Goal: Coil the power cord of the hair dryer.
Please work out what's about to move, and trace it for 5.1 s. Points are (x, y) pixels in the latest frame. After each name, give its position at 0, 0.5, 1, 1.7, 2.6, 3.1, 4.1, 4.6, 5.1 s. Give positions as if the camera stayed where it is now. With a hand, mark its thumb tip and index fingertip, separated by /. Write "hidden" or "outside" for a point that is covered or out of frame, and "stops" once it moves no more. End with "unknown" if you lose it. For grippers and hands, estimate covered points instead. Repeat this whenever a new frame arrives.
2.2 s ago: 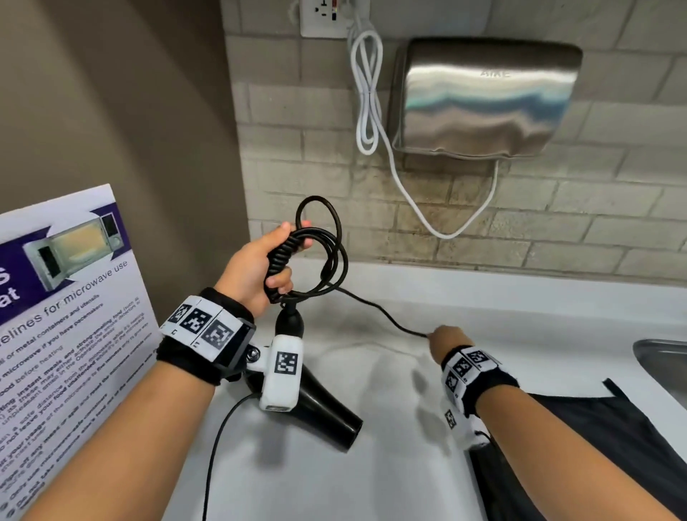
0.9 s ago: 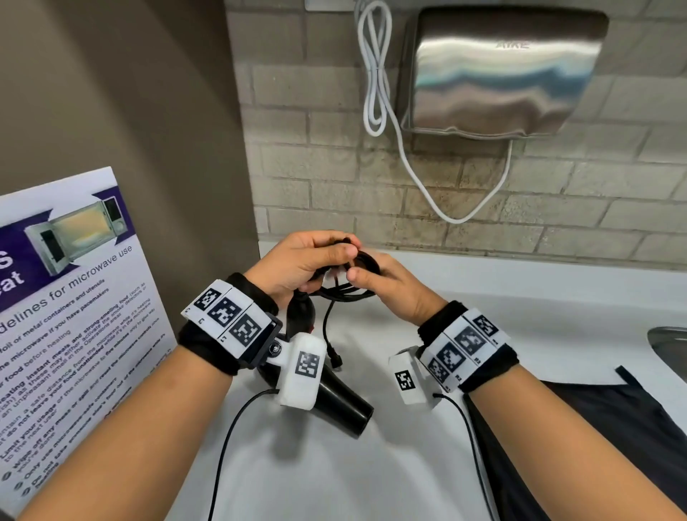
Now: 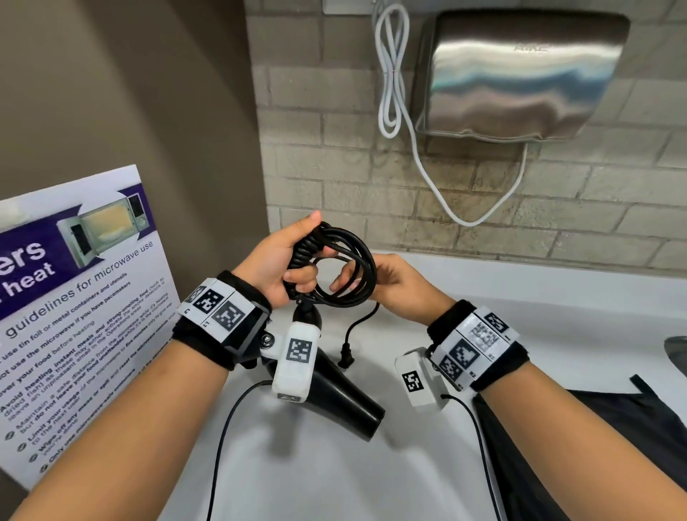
black hair dryer: (325, 387) (332, 389) (330, 390) (331, 390) (334, 375) (346, 388) (350, 393) stops
black power cord: (335, 266) (346, 261) (348, 274) (352, 264) (363, 259) (379, 272) (369, 266) (363, 260) (371, 261)
left hand: (317, 212)/(327, 242) (331, 208)/(343, 235) (358, 222)/(364, 256) (354, 241)/(347, 239) (360, 247)/(362, 230) (384, 256)/(393, 238) (368, 226)/(382, 240) (360, 218)/(375, 234) (364, 220)/(376, 240)
right hand: (345, 285)/(338, 278) (361, 265)/(387, 257) (336, 253)/(331, 246) (386, 243)/(374, 242) (411, 270)/(422, 224) (416, 337)/(410, 345) (377, 271)/(375, 258) (430, 325)/(424, 329) (409, 212)/(399, 229)

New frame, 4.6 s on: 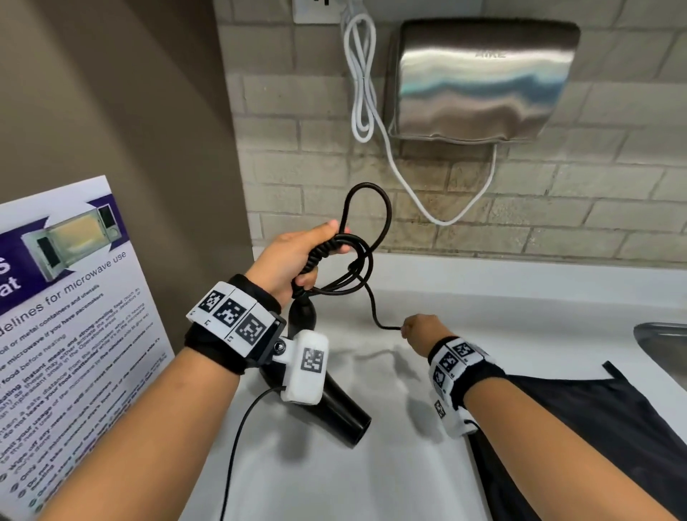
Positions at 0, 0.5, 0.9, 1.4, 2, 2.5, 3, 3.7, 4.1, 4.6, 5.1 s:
black hair dryer: (328, 400) (329, 396) (330, 396) (329, 398) (328, 401) (325, 401) (321, 384) (322, 383) (323, 384) (334, 393) (339, 397)
black power cord: (341, 262) (345, 262) (336, 258) (344, 264) (345, 266) (347, 282) (330, 270) (340, 270) (340, 268) (347, 264) (359, 278)
left hand: (333, 222)/(349, 236) (338, 223)/(350, 242) (334, 222)/(354, 221) (356, 241)/(367, 238) (349, 232)/(365, 241) (358, 261)/(359, 261) (328, 245)/(338, 250) (358, 251)/(361, 245) (340, 246)/(344, 234) (344, 230)/(348, 234) (364, 248)/(365, 265)
right hand: (411, 323)/(405, 328) (378, 213)/(369, 230) (349, 266)/(345, 270) (342, 266)/(360, 263) (353, 265)/(356, 239) (331, 286)/(339, 258) (366, 268)/(368, 285) (379, 245)/(375, 256) (393, 357)/(397, 323) (411, 276)/(409, 274) (356, 264)/(366, 247)

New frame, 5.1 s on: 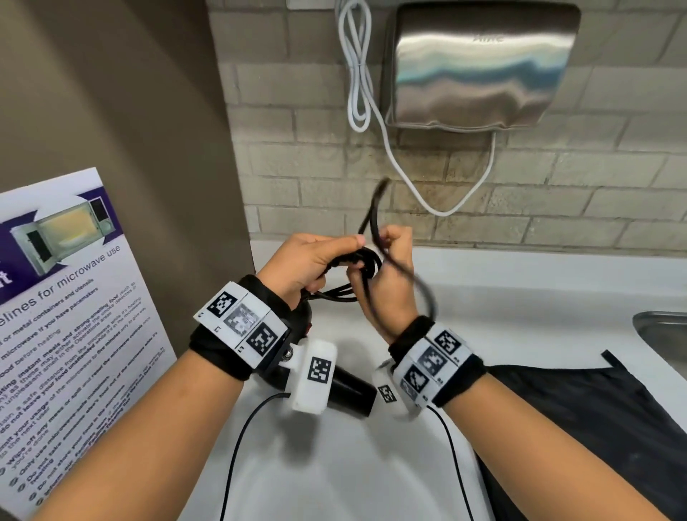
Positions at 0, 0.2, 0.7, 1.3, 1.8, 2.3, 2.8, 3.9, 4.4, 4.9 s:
black hair dryer: (337, 388) (336, 390) (334, 392) (336, 390) (341, 393) (317, 384) (322, 391) (324, 401) (329, 401) (321, 403)
black power cord: (356, 269) (354, 268) (346, 258) (353, 262) (350, 266) (341, 269) (352, 262) (338, 245) (346, 258) (337, 256)
left hand: (361, 238)/(363, 255) (360, 247)/(363, 259) (339, 219)/(352, 236) (354, 228)/(361, 235) (366, 231)/(369, 235) (349, 239)/(357, 237) (376, 253)/(379, 244) (327, 212)/(336, 209) (356, 234)/(365, 238) (331, 216)/(347, 223)
right hand: (354, 256)/(363, 238) (353, 252)/(344, 241) (415, 314)/(409, 323) (391, 216)/(380, 230) (352, 256)/(370, 249) (368, 275)/(352, 270) (383, 215)/(379, 230) (396, 254)/(398, 252) (347, 251)/(352, 227) (410, 309)/(416, 319)

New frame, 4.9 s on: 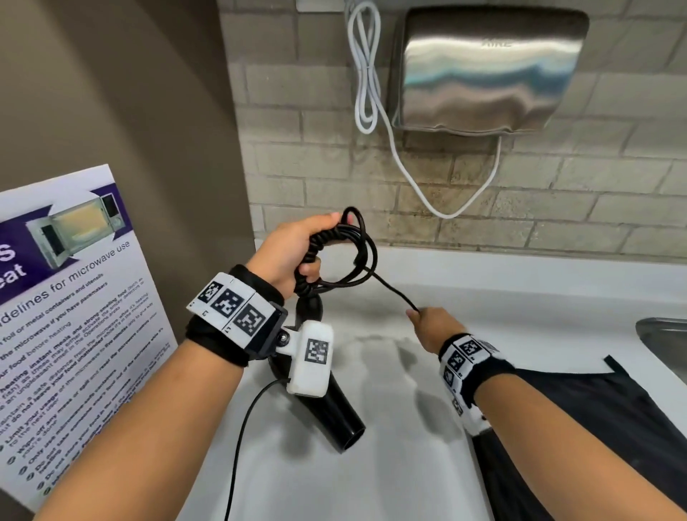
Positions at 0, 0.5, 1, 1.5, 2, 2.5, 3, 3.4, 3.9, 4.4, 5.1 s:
black hair dryer: (324, 401) (326, 403) (328, 407) (322, 404) (326, 400) (331, 393) (337, 392) (336, 394) (330, 401) stops
black power cord: (341, 256) (355, 261) (355, 263) (351, 261) (361, 270) (349, 246) (351, 248) (341, 251) (345, 256) (351, 258) (354, 259)
left hand: (338, 216)/(353, 224) (354, 219)/(364, 230) (361, 222)/(370, 234) (355, 231)/(359, 230) (377, 253)/(384, 241) (339, 219)/(349, 210) (345, 215)/(356, 210) (355, 225)/(367, 231) (346, 219)/(360, 225) (356, 218)/(367, 221) (366, 222)/(366, 225)
right hand: (413, 311)/(418, 320) (385, 231)/(372, 225) (352, 250)/(364, 237) (373, 255)/(360, 259) (390, 222)/(380, 229) (397, 310)/(393, 316) (399, 234)/(400, 236) (360, 253)/(358, 222) (392, 285)/(382, 292) (358, 233)/(361, 227) (390, 232)/(394, 248)

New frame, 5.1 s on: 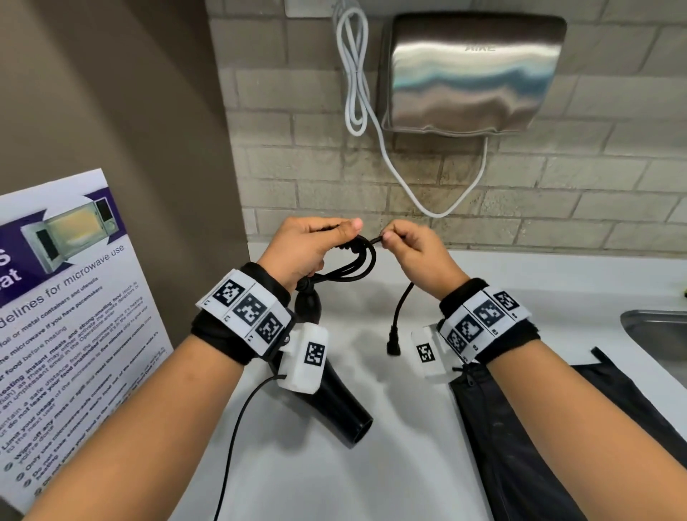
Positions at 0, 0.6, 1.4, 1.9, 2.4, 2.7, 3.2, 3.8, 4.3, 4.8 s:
black power cord: (348, 258) (354, 254) (346, 247) (346, 250) (351, 253) (353, 254) (360, 261) (373, 256) (343, 241) (353, 246)
left hand: (359, 221)/(359, 224) (360, 230)/(367, 225) (352, 213)/(362, 207) (349, 214)/(365, 215) (352, 221)/(362, 223) (358, 218)/(369, 221) (369, 235)/(375, 234) (387, 249)/(396, 235) (342, 213)/(354, 204) (359, 220)/(375, 217)
right hand: (382, 231)/(386, 246) (395, 255)/(390, 268) (356, 253)/(364, 237) (352, 246)/(353, 230) (406, 241)/(392, 241) (369, 226)/(370, 233) (347, 263)/(351, 278) (403, 220)/(396, 241) (414, 261)/(408, 261) (359, 254)/(370, 241)

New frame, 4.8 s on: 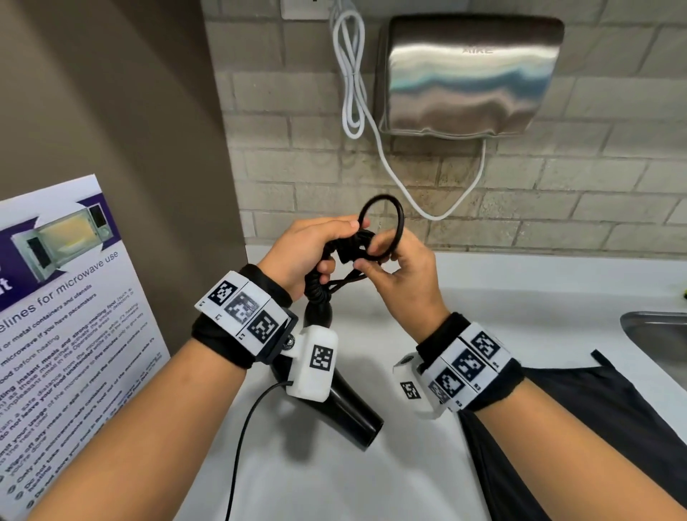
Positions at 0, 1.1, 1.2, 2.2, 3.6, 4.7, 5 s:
black hair dryer: (336, 401) (337, 407) (338, 406) (352, 391) (338, 408) (340, 405) (340, 399)
black power cord: (350, 251) (361, 263) (363, 261) (357, 246) (356, 256) (365, 266) (383, 259)
left hand: (356, 225)/(372, 222) (371, 240)/(373, 235) (372, 241)/(375, 232) (353, 221)/(359, 216) (371, 262)/(375, 237) (389, 263)/(387, 254) (385, 279)/(383, 250)
right hand: (356, 259)/(367, 247) (389, 252)/(380, 253) (372, 258)/(379, 268) (398, 240)/(390, 255) (359, 269)/(359, 250) (374, 276)/(374, 238) (391, 262)/(390, 235)

